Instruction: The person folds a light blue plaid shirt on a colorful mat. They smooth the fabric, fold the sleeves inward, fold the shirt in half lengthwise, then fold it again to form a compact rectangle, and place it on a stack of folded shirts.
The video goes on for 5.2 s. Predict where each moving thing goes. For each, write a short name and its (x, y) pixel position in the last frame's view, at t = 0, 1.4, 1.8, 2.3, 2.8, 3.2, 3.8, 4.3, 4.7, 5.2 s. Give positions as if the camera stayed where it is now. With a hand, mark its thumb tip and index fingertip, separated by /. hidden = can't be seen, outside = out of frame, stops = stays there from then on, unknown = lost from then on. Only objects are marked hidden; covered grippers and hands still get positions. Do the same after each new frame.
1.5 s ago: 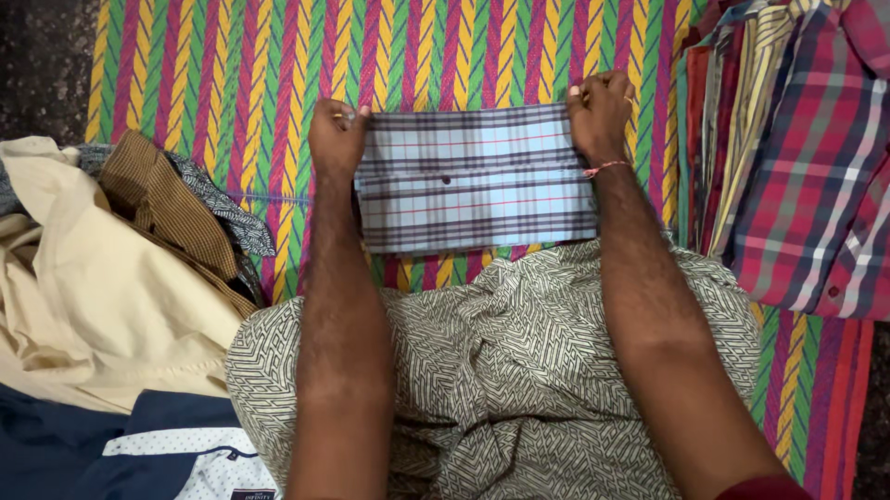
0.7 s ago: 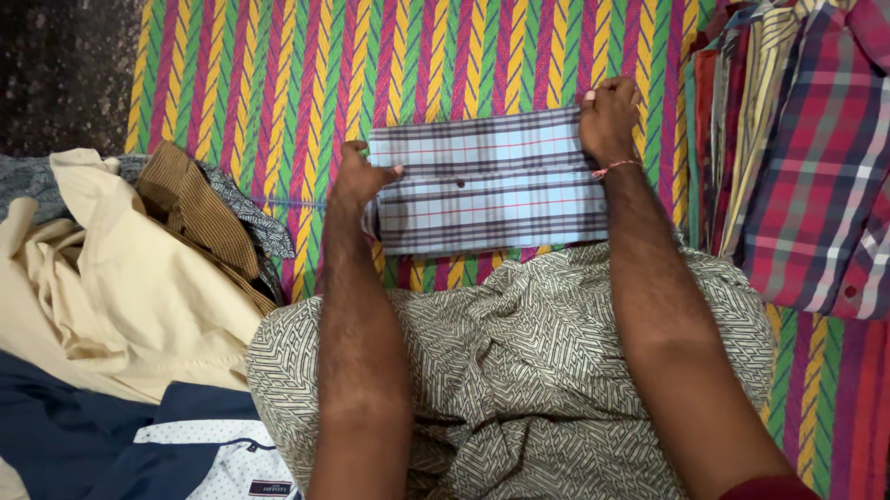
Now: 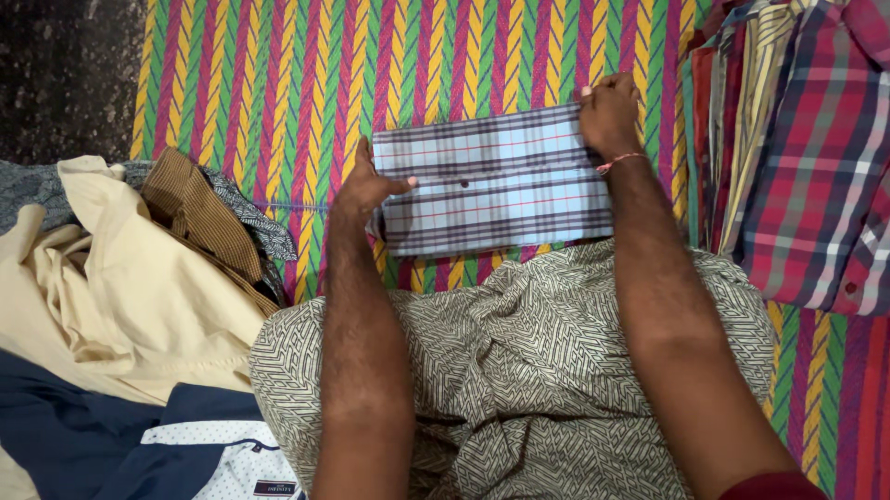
light blue plaid shirt: (491, 181) (479, 182) (484, 187) (486, 188) (484, 188) (484, 190) (493, 187) (492, 185) (498, 185) (454, 303)
left hand: (413, 184)/(360, 140) (470, 164)/(436, 128) (442, 159)/(394, 133) (489, 174)/(456, 134) (457, 181)/(422, 146) (435, 169)/(379, 144) (486, 181)/(452, 141) (483, 173)/(432, 138) (516, 199)/(472, 168) (467, 236)/(492, 218)
right hand: (584, 94)/(592, 96) (483, 159)/(492, 121) (539, 138)/(566, 107) (502, 159)/(511, 118) (509, 172)/(530, 133) (539, 154)/(573, 118) (497, 172)/(502, 136) (601, 128)/(630, 121) (575, 161)/(592, 164) (490, 446)/(466, 439)

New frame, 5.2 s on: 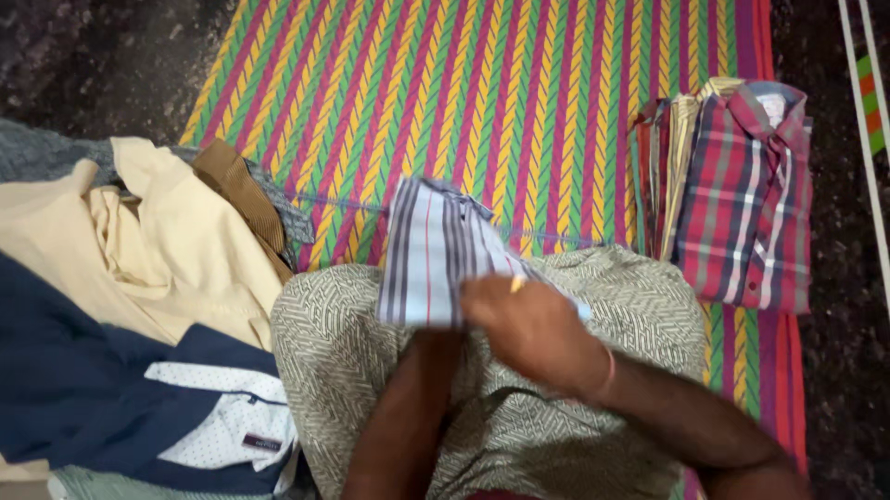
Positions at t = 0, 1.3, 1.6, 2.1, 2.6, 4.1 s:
light blue plaid shirt: (452, 257) (776, 167) (762, 167) (757, 174) (757, 185) (707, 263)
navy shirt with white dotted collar lining: (132, 389) hidden hidden hidden hidden (115, 381)
left hand: (459, 228)/(476, 226) (689, 82)/(718, 84) (713, 107)/(725, 106) (708, 106)/(680, 105) (702, 116)/(680, 124) (250, 372)/(243, 382)
right hand: (488, 312)/(472, 298) (778, 278)/(760, 251) (765, 271)/(745, 246) (760, 289)/(746, 257) (737, 294)/(728, 249) (548, 253)/(542, 210)

